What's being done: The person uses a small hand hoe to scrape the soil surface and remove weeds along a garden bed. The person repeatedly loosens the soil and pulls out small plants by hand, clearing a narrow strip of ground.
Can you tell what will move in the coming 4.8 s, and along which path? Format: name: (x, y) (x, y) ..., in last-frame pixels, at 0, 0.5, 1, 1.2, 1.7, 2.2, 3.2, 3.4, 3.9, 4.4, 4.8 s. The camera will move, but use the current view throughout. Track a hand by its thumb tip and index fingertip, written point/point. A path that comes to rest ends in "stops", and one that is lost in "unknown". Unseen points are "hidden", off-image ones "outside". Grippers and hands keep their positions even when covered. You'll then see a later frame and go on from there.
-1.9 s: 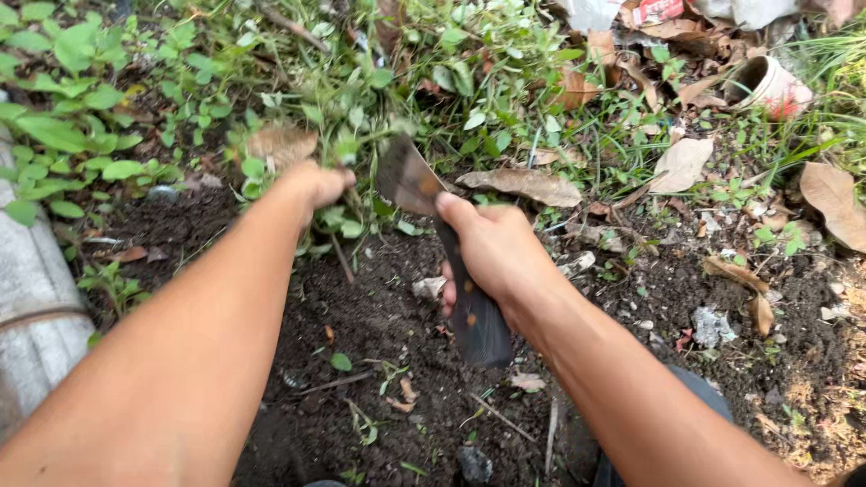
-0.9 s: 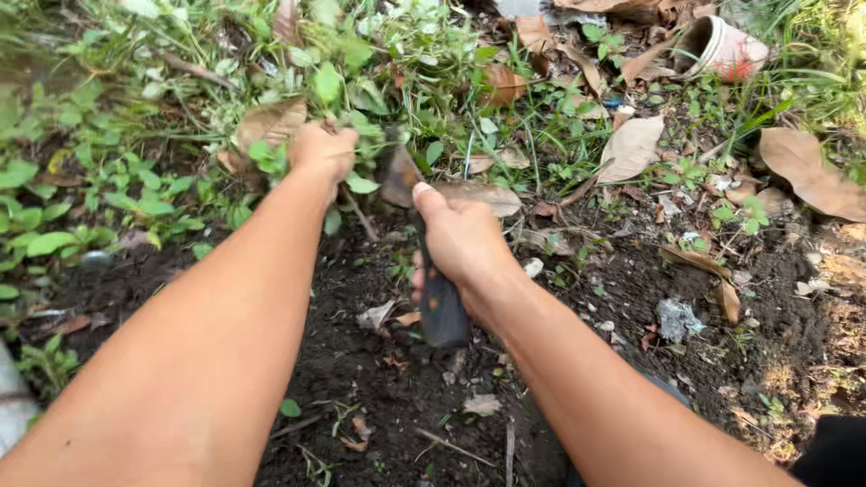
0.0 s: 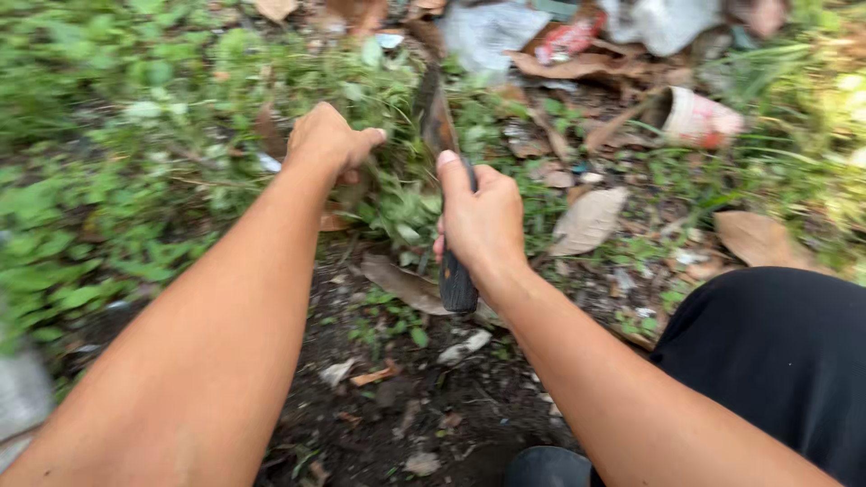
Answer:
hand hoe with black handle: (448, 176) (234, 291) (152, 354) (129, 342) (112, 321) (21, 335) (129, 293) (150, 273) (111, 305) (33, 301) (18, 281)
pile of pulled weeds: (359, 135) (322, 151) stops
clump of small leafy weeds: hidden (136, 249) (144, 265) (127, 255) hidden hidden hidden hidden hidden hidden hidden
bunch of green leafy weeds: hidden hidden hidden hidden (106, 209) (51, 258) (120, 194) (150, 202) (96, 200) hidden hidden
left hand: (376, 133)/(337, 140) (200, 263)/(196, 233) (140, 276)/(143, 286) (127, 263)/(128, 266) (73, 255)/(70, 241) (48, 292)/(50, 298) (143, 220)/(143, 229) (154, 224)/(151, 234) (109, 223)/(114, 223) (38, 257)/(28, 246) (48, 254)/(48, 252)
right hand: (446, 156)/(444, 196) (216, 272)/(244, 309) (138, 315)/(148, 345) (134, 300)/(119, 335) (101, 285)/(89, 323) outside/(16, 324) (124, 255)/(135, 288) (146, 228)/(155, 259) (107, 264)/(115, 305) (18, 263)/(38, 307) (35, 243)/outside

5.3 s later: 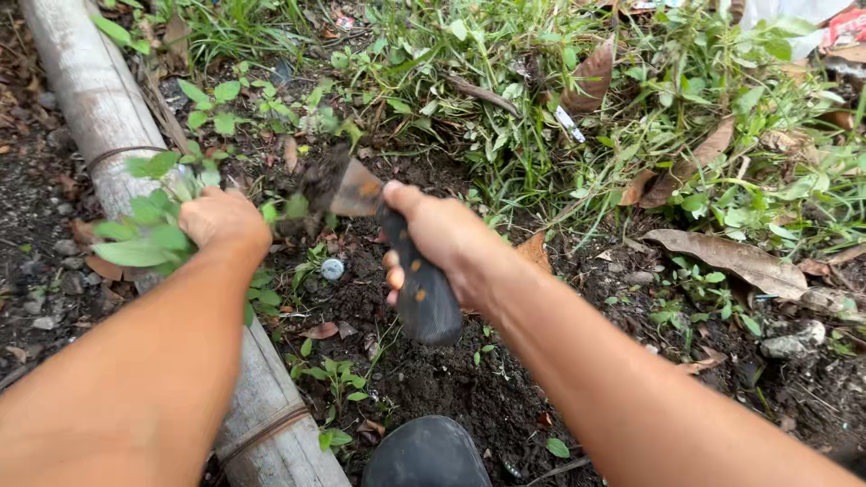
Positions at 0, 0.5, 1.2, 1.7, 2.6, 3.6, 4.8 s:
hand hoe with black handle: (398, 241) (372, 296) (383, 259) (798, 298) outside outside outside
pile of pulled weeds: (595, 122) (595, 122) (595, 122) (662, 125) (672, 149) (634, 164) (634, 164)
long dry brown leaf: (728, 261) (728, 261) (728, 261) (728, 261) (728, 261) outside (786, 289)
bunch of broad-leaved weeds: (162, 223) (174, 197) (252, 130) (621, 207) hidden hidden hidden
left hand: (247, 220)/(230, 215) (238, 189)/(241, 189) (298, 148)/(280, 138) (593, 168)/(557, 167) (792, 176)/(783, 164) (802, 364)/(812, 358) (743, 327)/(766, 314)
right hand: (390, 188)/(387, 234) (351, 242)/(363, 294) (375, 209)/(372, 258) (776, 273)/(786, 314) outside outside outside

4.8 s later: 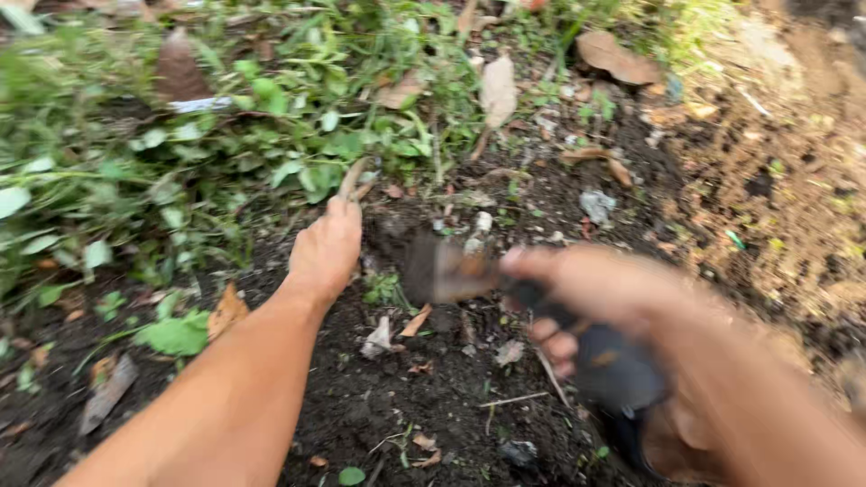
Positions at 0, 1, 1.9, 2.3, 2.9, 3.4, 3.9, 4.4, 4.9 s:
hand hoe with black handle: (534, 304) (501, 312) (332, 306) (338, 342) (310, 326) (303, 326) (269, 335) (224, 363) (234, 274)
pile of pulled weeds: (216, 135) (216, 135) (216, 135) (216, 135) (216, 135) (216, 135) (216, 135) (216, 135) outside
long dry brown leaf: (352, 183) (280, 232) stops
left hand: (340, 236)/(344, 215) (329, 252)/(316, 257) (220, 304)/(188, 270) (198, 303)/(199, 289) (168, 287)/(166, 283) (127, 311)/(128, 304) (95, 313)/(95, 309) (112, 289)/(93, 286) (60, 285)/(45, 262)
right hand: (505, 260)/(516, 310) (508, 283)/(487, 324) (292, 274)/(307, 324) (337, 304)/(313, 353) (313, 293)/(291, 339) (264, 294)/(280, 347) (267, 291)/(250, 348) (235, 326)/(204, 367) (215, 276)/(267, 290)

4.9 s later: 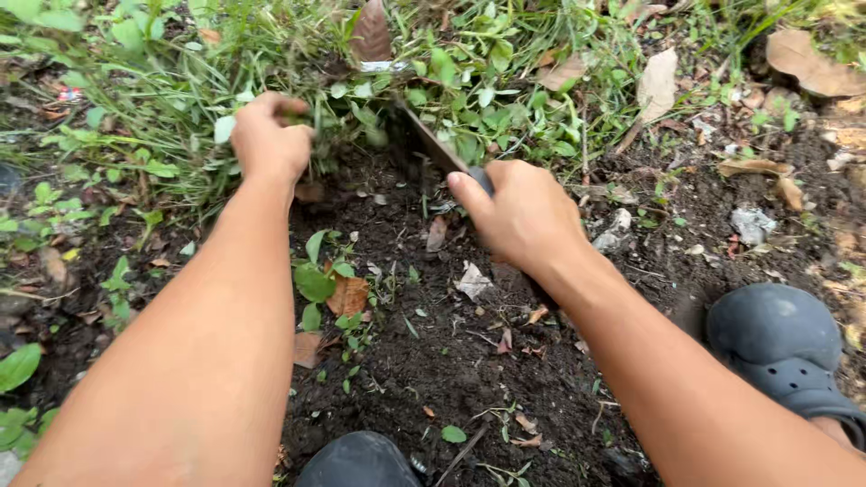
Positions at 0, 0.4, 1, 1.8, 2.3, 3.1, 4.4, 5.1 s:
hand hoe with black handle: (467, 180) (413, 213) (433, 159) (521, 258) (539, 273) (545, 199) (602, 111) (560, 52)
pile of pulled weeds: (365, 88) (336, 80) (310, 30) (409, 47) (409, 47) (478, 84) outside outside
orange dry leaf: (346, 295) (346, 295) (346, 295) (388, 276) (406, 268) hidden hidden hidden
reddish-brown dry leaf: (371, 34) (371, 34) outside outside outside (492, 20) outside hidden
left hand: (307, 133)/(304, 109) (269, 121)/(194, 153) (319, 98)/(230, 112) (360, 272)/(353, 290) (344, 227)/(297, 202) (379, 85)/(317, 108) (467, 1)/(442, 63) outside
right hand: (454, 175)/(484, 207) (420, 171)/(407, 214) (440, 118)/(447, 181) (499, 212)/(512, 258) (514, 230)/(530, 272) (553, 146)/(531, 192) (636, 65)/(597, 115) outside/(561, 39)

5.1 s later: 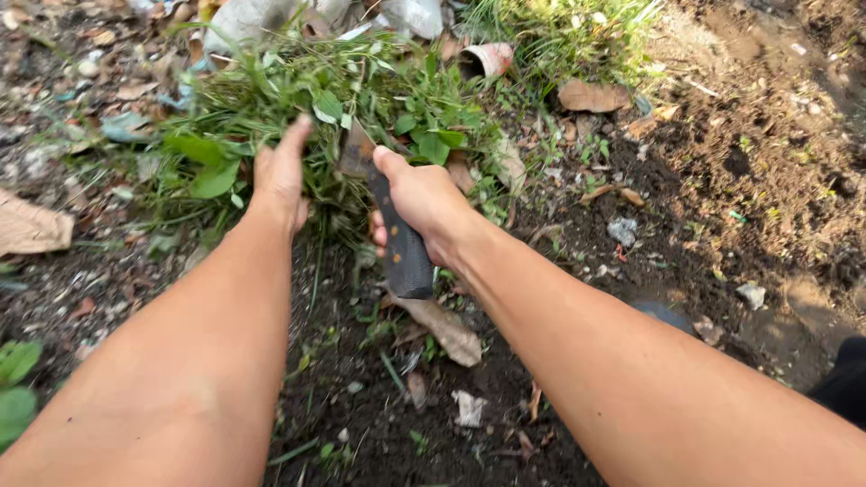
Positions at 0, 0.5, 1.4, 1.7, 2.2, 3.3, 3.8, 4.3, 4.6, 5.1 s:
hand hoe with black handle: (386, 206) (519, 237) (649, 334) (663, 341) (539, 345) (547, 368) (513, 367) (475, 345) (425, 399) (375, 437)
pile of pulled weeds: (332, 122) (365, 174) stops
long dry brown leaf: (442, 329) (442, 329) (442, 329) (442, 329) (442, 329) (334, 257) hidden hidden hidden hidden
left hand: (309, 121)/(265, 146) (358, 237)/(319, 190) (486, 260)/(497, 234) (454, 263)/(449, 251) (446, 251)/(434, 250) (380, 280)/(376, 278) (358, 285)/(346, 255) (297, 332)/(276, 291) (280, 426)/(254, 394) (246, 402)/(236, 420)
right hand: (377, 150)/(379, 195) (525, 202)/(523, 246) (634, 286)/(631, 341) (644, 290)/(633, 341) (561, 300)/(533, 331) (558, 334)/(535, 358) (508, 324)/(503, 370) (429, 290)/(466, 352) (376, 356)/(413, 397) (352, 390)/(369, 432)

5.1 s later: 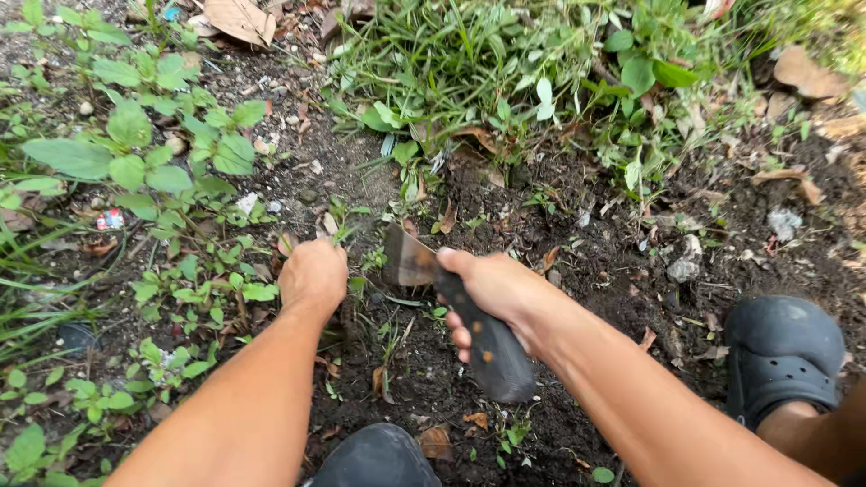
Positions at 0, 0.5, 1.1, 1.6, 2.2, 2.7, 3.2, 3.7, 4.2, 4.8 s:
hand hoe with black handle: (456, 300) (493, 266) (532, 252) (495, 300) (395, 337) (328, 321) (325, 321) (285, 320) (322, 298) (444, 266)
uprooted weed with long stem: hidden hidden hidden hidden hidden hidden hidden hidden (143, 374) (215, 267)
left hand: (342, 250)/(329, 263) (352, 225)/(345, 199) (389, 265)/(388, 253) (337, 219)/(324, 225) (205, 312)/(171, 301) (178, 306)/(157, 317) (178, 300)/(153, 294) (147, 288)/(146, 298) (124, 268)/(92, 279) (309, 246)/(304, 232)
right hand: (448, 255)/(451, 295) (488, 217)/(477, 267) (524, 224)/(527, 261) (477, 265)/(494, 306) (375, 298)/(404, 342) (290, 287)/(310, 332) (293, 286)/(320, 326) (255, 278)/(273, 319) (299, 257)/(318, 299) (421, 228)/(448, 269)

